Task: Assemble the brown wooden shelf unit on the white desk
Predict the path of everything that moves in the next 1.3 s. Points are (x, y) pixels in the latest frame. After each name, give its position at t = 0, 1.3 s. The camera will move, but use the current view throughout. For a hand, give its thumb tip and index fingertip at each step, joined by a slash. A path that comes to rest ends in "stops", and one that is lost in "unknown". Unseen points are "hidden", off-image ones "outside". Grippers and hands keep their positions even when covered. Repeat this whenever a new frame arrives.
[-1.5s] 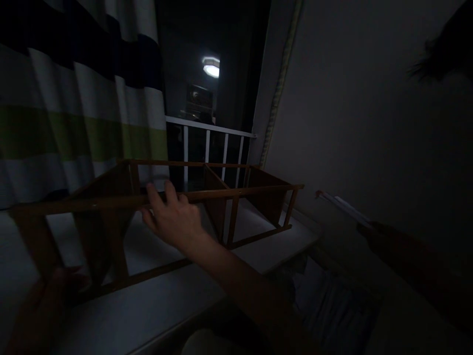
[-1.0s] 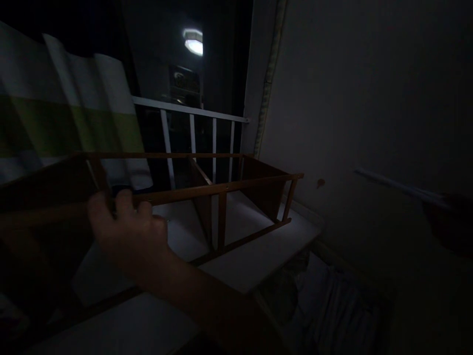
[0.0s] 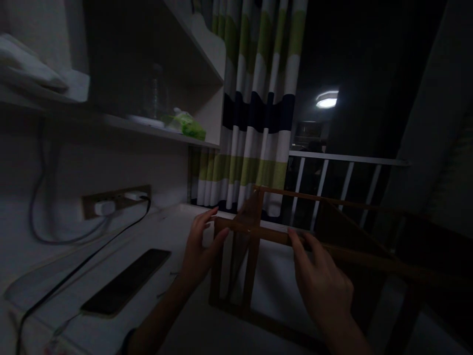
brown wooden shelf unit: (344, 271) (308, 262)
left hand: (224, 231)/(219, 213) (232, 236)/(240, 222)
right hand: (310, 257)/(292, 231) (295, 254)/(271, 230)

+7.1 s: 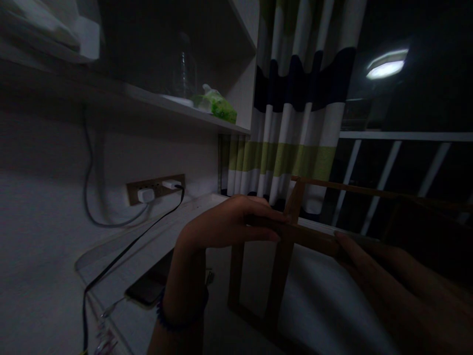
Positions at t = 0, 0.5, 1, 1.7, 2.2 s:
brown wooden shelf unit: (377, 271) (375, 271) (370, 264) (347, 255) (345, 256)

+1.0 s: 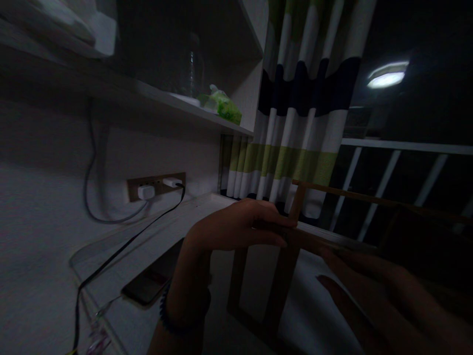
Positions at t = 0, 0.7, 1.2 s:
brown wooden shelf unit: (377, 271) (354, 261) (352, 262)
left hand: (284, 248)/(299, 228) (281, 240)/(300, 228) (278, 238)/(298, 229)
right hand: (357, 293)/(326, 257) (295, 247)/(283, 241) (289, 242)/(281, 243)

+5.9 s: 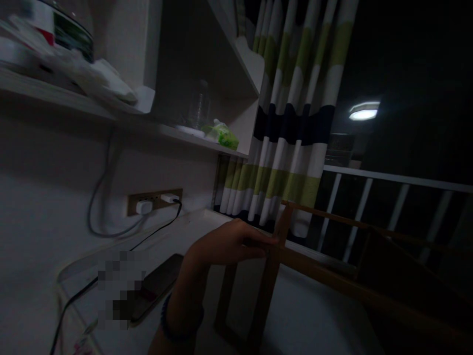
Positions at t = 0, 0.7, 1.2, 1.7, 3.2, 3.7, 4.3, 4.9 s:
brown wooden shelf unit: (358, 288) (330, 282) (324, 282) (329, 283) (406, 323) (416, 331) (410, 336) (411, 328)

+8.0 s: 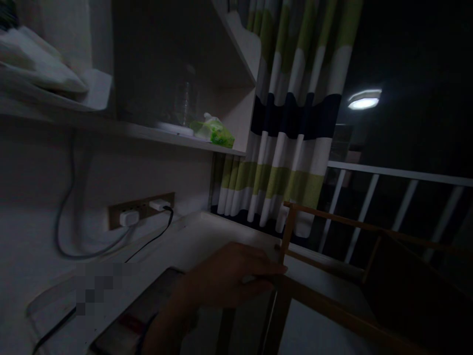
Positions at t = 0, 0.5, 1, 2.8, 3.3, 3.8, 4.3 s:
brown wooden shelf unit: (362, 301) (425, 319) outside (369, 306) (372, 308) (372, 310) (370, 312)
left hand: (272, 288)/(290, 274) (279, 289)/(296, 269) (282, 293)/(296, 273) (275, 287)/(292, 269) stops

